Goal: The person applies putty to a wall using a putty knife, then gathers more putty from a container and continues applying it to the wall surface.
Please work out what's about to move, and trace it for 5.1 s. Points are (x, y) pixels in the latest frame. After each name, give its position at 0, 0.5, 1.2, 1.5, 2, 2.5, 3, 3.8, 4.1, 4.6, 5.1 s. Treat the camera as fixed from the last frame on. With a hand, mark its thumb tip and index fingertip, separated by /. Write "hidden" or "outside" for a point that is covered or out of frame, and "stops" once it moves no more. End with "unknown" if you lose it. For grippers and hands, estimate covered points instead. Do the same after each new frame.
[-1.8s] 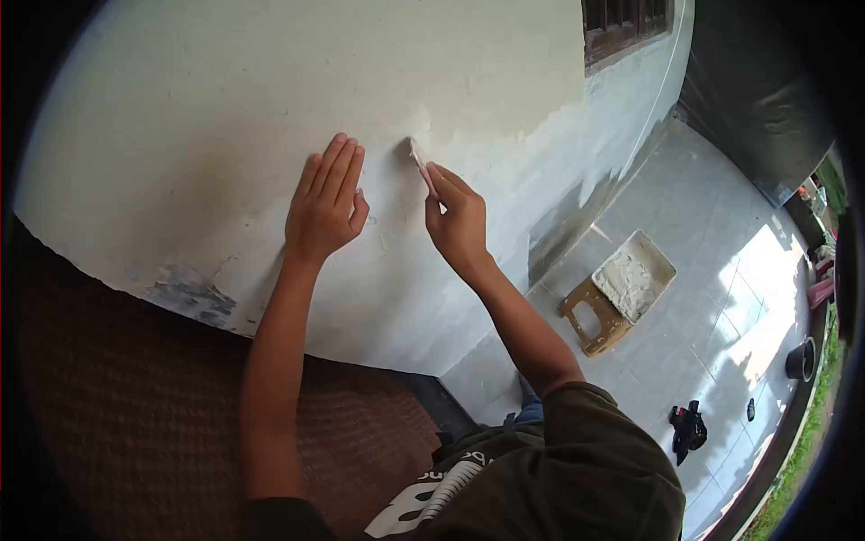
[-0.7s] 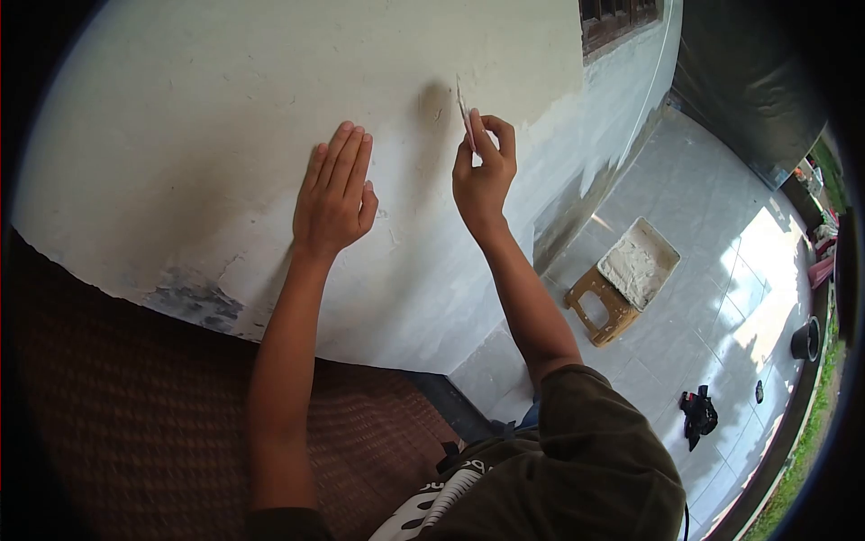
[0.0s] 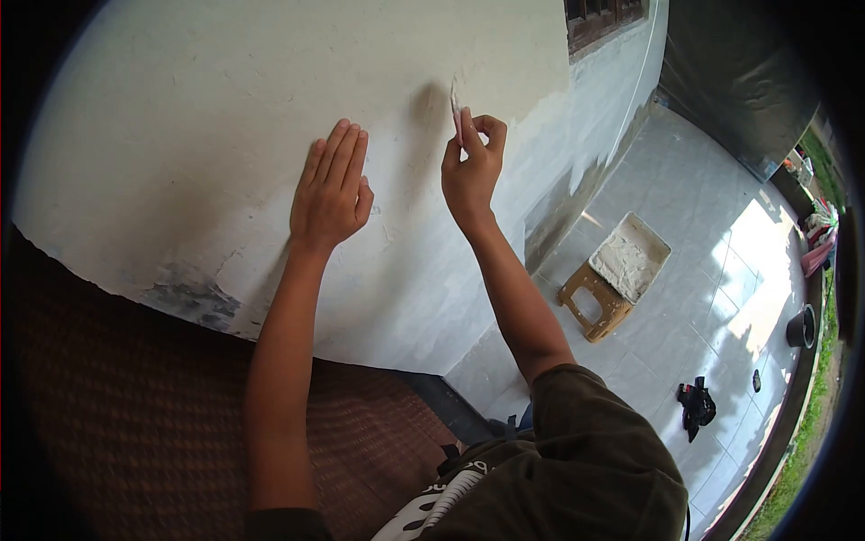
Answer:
red plastic putty scraper: (457, 115) (436, 155) (444, 154) (507, 118) (430, 124) (478, 88) (444, 146) (436, 104) (409, 192) (404, 197) (426, 176)
right hand: (457, 138)/(463, 107) (437, 179)/(432, 158) (451, 168)/(443, 160) (503, 131)/(500, 120) (426, 156)/(434, 130) (476, 109)/(485, 82) (447, 178)/(447, 140) (436, 138)/(439, 107) (418, 218)/(413, 189) (411, 216)/(409, 191) (421, 207)/(424, 177)

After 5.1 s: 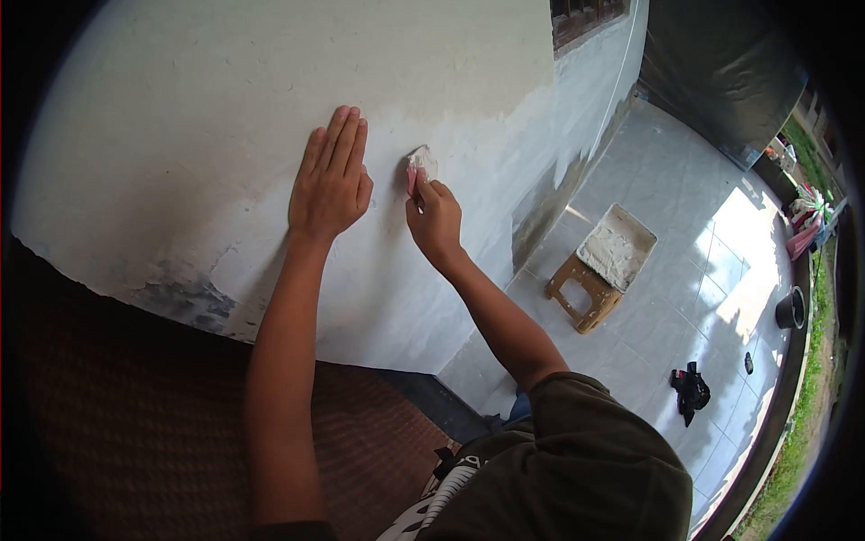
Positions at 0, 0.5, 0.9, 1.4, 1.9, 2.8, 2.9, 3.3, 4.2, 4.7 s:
red plastic putty scraper: (419, 169) (424, 138) (426, 104) (445, 119) (430, 161) (429, 108) (415, 148) (449, 95) (429, 205) (533, 190)
right hand: (414, 200)/(417, 170) (415, 167)/(420, 139) (425, 136)/(430, 107) (436, 148)/(440, 113) (426, 187)/(427, 153) (425, 138)/(430, 109) (409, 176)/(413, 144) (441, 118)/(447, 89) (435, 221)/(428, 207) (552, 198)/(539, 187)

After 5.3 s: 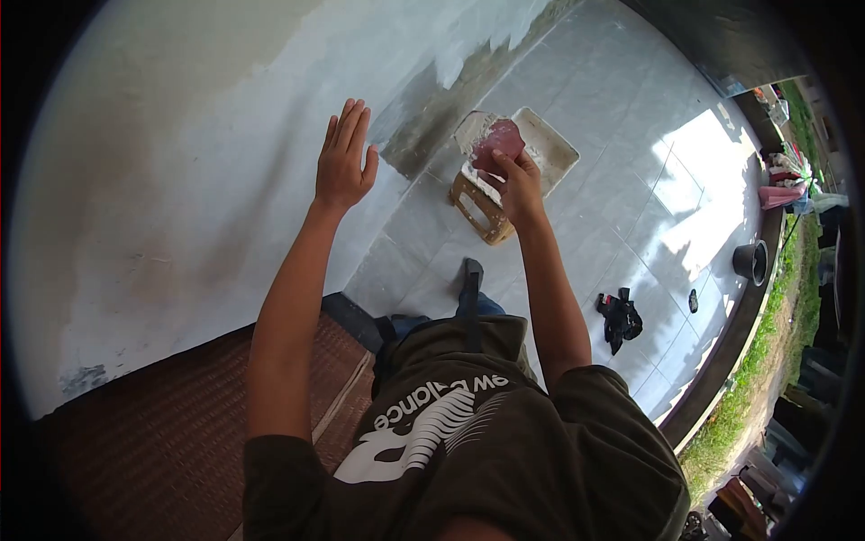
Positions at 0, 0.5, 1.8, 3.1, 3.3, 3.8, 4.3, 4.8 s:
red plastic putty scraper: (491, 143) (526, 200) (504, 186) (312, 162) (254, 189) (138, 221) (133, 185) (169, 245)
left hand: (369, 145)/(367, 108) (433, 189)/(437, 165) (443, 222)/(446, 204) (223, 228)/(204, 196) (174, 261)/(150, 233) (106, 285)/(83, 265) (117, 277)/(92, 255) (115, 276)/(92, 251)
right hand: (496, 152)/(491, 144) (529, 203)/(533, 200) (508, 189)/(506, 187) (322, 173)/(308, 151) (263, 205)/(256, 174) (158, 232)/(142, 220) (159, 188)/(133, 185) (191, 253)/(167, 241)

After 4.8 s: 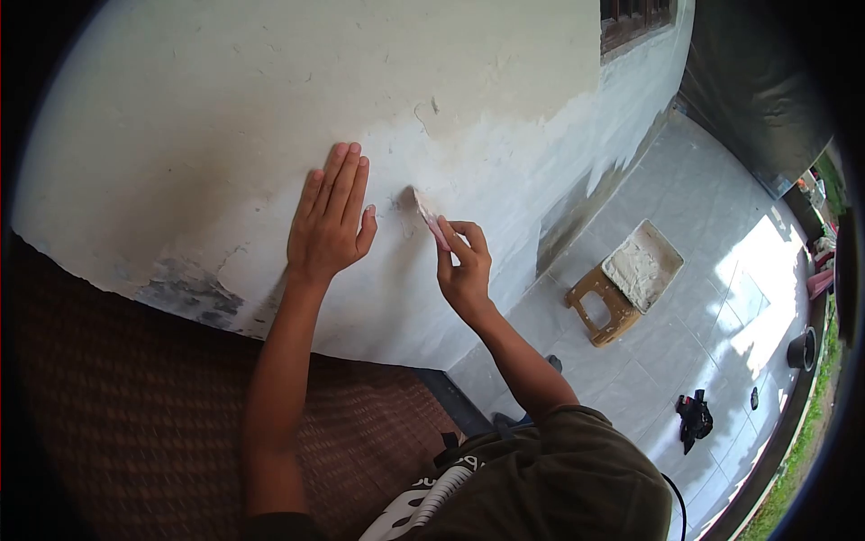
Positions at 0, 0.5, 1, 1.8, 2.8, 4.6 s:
red plastic putty scraper: (430, 218) (429, 130) (431, 194) (460, 161) (480, 140) (407, 157)
right hand: (445, 239)/(442, 210) (441, 159)/(436, 134) (438, 213)/(433, 197) (457, 195)/(458, 166) (471, 167)/(468, 149) (405, 190)/(414, 157)

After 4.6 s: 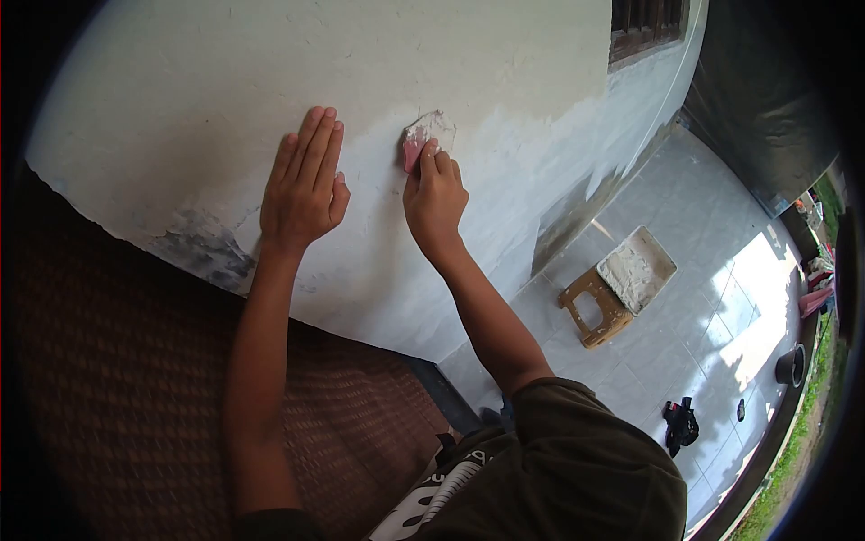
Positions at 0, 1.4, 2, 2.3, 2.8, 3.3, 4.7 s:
red plastic putty scraper: (424, 141) (416, 160) (451, 135) (425, 178) (438, 188) (433, 162) (401, 216)
right hand: (420, 171)/(431, 140) (411, 189)/(424, 159) (444, 159)/(455, 133) (420, 213)/(428, 176) (439, 207)/(441, 181) (432, 187)/(436, 155) (409, 246)/(402, 212)

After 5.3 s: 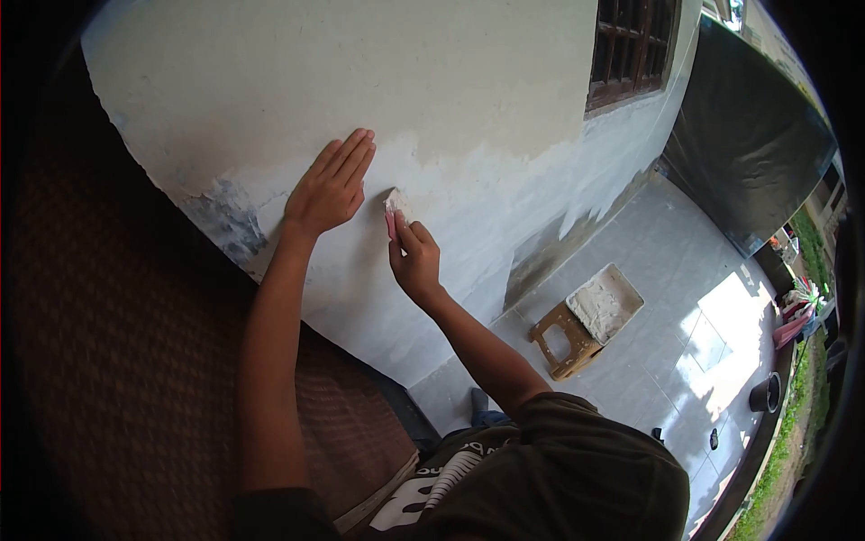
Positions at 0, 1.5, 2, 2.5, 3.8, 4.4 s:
red plastic putty scraper: (395, 214) (429, 162) (448, 121) (415, 170) (612, 221) (614, 308)
right hand: (397, 232)/(397, 205) (418, 188)/(427, 156) (449, 142)/(447, 119) (412, 200)/(416, 169) (615, 228)/(610, 224) (615, 312)/(614, 311)

